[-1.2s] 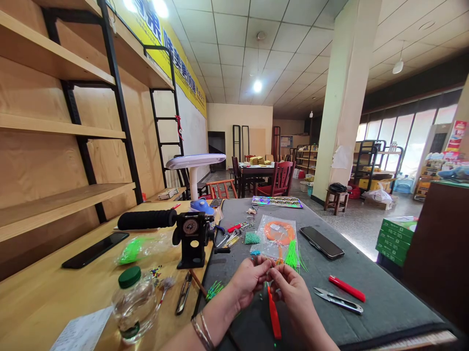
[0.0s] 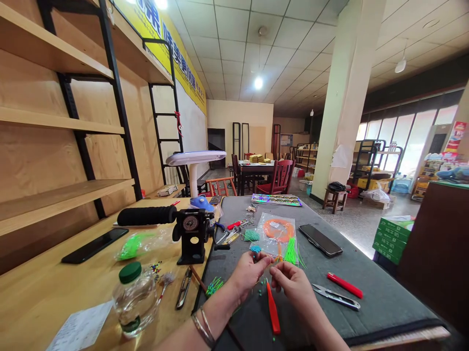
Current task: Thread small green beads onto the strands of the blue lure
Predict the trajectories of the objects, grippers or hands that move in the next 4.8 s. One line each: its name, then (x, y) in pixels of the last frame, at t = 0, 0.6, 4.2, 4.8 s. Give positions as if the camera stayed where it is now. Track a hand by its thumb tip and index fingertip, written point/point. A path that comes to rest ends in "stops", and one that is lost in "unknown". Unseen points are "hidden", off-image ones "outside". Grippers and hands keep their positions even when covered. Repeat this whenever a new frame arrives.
bundle of orange line: (279, 254) (280, 256) (286, 281) (279, 264)
right hand: (269, 267)/(274, 278) (268, 271)/(270, 276) (268, 334)/(274, 350) (273, 272)/(277, 284)

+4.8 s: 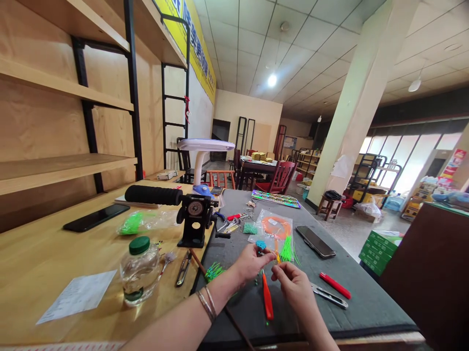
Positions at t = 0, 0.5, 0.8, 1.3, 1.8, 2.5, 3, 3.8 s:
blue beaded lure: (261, 246) (262, 246) (262, 246) (261, 247) (262, 247) (272, 267) (263, 247) (263, 251)
bundle of orange line: (278, 257) (277, 256) (278, 257) (278, 258) (277, 256) (286, 277) (279, 248) (279, 257)
right hand: (272, 264)/(273, 276) (270, 266)/(273, 276) (272, 269)/(271, 272) (271, 271)/(273, 271) (274, 269)/(273, 268) (266, 244)/(267, 249) (282, 252)/(278, 250) (286, 269)/(286, 255)

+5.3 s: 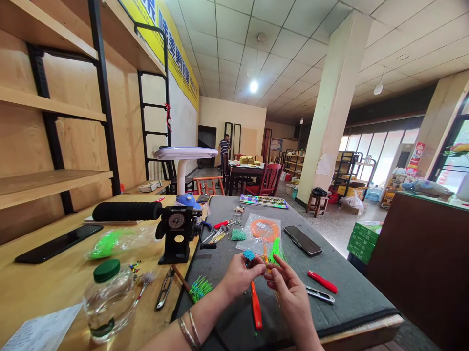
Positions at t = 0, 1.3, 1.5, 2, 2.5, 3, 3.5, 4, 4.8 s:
blue beaded lure: (248, 255) (250, 256) (250, 256) (252, 258) (255, 261) (255, 262) (252, 257) stops
red lighter: (322, 282) (282, 282) (280, 281) (282, 278) (278, 281) (279, 280) (299, 283) (317, 285) (317, 285)
bundle of orange line: (266, 259) (269, 269) (269, 269) (270, 273) (268, 266) (269, 266) (271, 275) (271, 273) (265, 261)
left hand: (269, 267)/(264, 270) (269, 266)/(265, 270) (269, 267)/(265, 270) (269, 269)/(268, 272) (269, 272)/(269, 277) (269, 273)/(269, 278) (272, 271)/(267, 273) stops
right hand: (275, 268)/(272, 256) (270, 280)/(271, 264) (268, 280)/(269, 264) (282, 258)/(275, 282) (277, 263)/(273, 287) (277, 261)/(272, 287) (302, 261)/(300, 275) (274, 268)/(270, 267) (270, 268)/(267, 265)

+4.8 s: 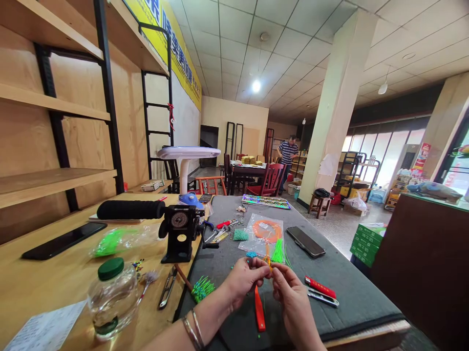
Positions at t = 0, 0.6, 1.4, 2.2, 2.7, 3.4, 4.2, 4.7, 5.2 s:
blue beaded lure: (252, 255) (258, 255) (268, 265) (260, 264) (262, 266) (263, 270) (253, 258) (245, 246) (248, 254)
bundle of orange line: (269, 262) (274, 274) (278, 276) (274, 270) (275, 270) (274, 270) (272, 267) (270, 262) (269, 260)
left hand: (275, 267)/(269, 272) (264, 273)/(267, 263) (281, 276)/(274, 279) (271, 271)/(264, 273) (268, 272)/(262, 278) (273, 276)/(268, 284) (262, 258)/(262, 269) (255, 247)/(254, 254) (267, 260)/(260, 265)
right hand: (273, 269)/(270, 266) (286, 267)/(285, 273) (282, 279)/(279, 287) (268, 278)/(267, 266) (269, 276)/(266, 266) (271, 275)/(267, 265) (253, 281)/(260, 296) (261, 276)/(261, 290) (261, 267)/(259, 276)

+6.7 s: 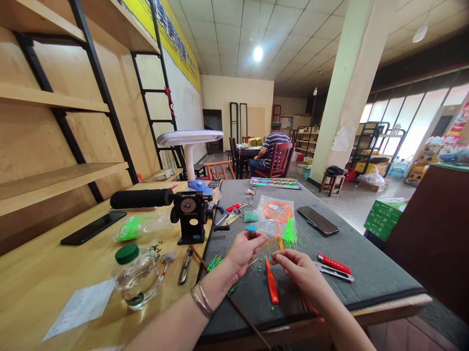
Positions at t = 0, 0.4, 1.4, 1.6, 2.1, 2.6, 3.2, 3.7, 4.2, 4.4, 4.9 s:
blue beaded lure: (251, 230) (262, 240) (258, 264) (254, 251) (250, 241) (251, 241) (252, 243) (250, 246) (260, 240) (265, 240) (268, 250)
bundle of orange line: (281, 245) (282, 245) (286, 253) (286, 250) (287, 250) (287, 250) (287, 251) (285, 248) (285, 241) (286, 243) (287, 246)
left hand: (272, 235)/(264, 239) (281, 251)/(277, 254) (259, 270)/(258, 273) (264, 262)/(261, 264) (266, 250)/(263, 254) (267, 250)/(265, 255) (269, 254)/(268, 257) (268, 253)/(266, 257) (276, 244)/(274, 248) (283, 248)/(281, 248) (286, 263)/(283, 266)
right hand: (274, 254)/(272, 258) (276, 253)/(280, 264) (279, 273)/(281, 284) (276, 268)/(278, 280) (268, 258)/(265, 266) (265, 257)/(264, 266) (266, 255)/(265, 265) (266, 255)/(266, 266) (276, 250)/(272, 254) (283, 248)/(282, 256) (292, 248)/(289, 254)

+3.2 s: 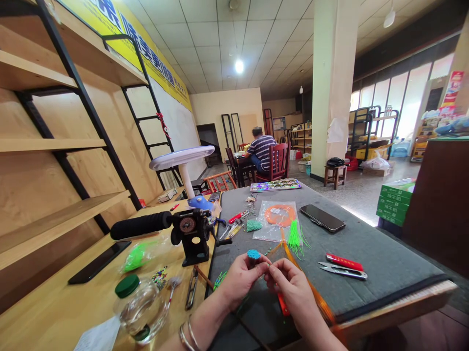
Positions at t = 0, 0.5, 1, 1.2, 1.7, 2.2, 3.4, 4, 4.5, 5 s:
blue beaded lure: (254, 254) (252, 257) (260, 249) (265, 248) (270, 259) (270, 259) (272, 265) (272, 263) (271, 261) (278, 274)
bundle of orange line: (289, 256) (288, 253) (285, 246) (287, 248) (289, 252) (291, 256) stops
left hand: (271, 263)/(272, 266) (270, 262)/(270, 267) (277, 251)/(276, 256) (285, 255)/(283, 255) (289, 271)/(288, 273) (290, 271)/(286, 270) (291, 278)/(286, 276) (291, 275)/(287, 276) (290, 273)/(286, 273) (284, 279)/(287, 280)
right hand: (268, 264)/(271, 275) (269, 265)/(272, 277) (277, 258)/(275, 262) (285, 255)/(286, 263) (293, 253)/(293, 260) (287, 275)/(293, 281) (288, 277)/(290, 284) (287, 276)/(289, 287) (288, 275)/(286, 284) (291, 279)/(290, 289)

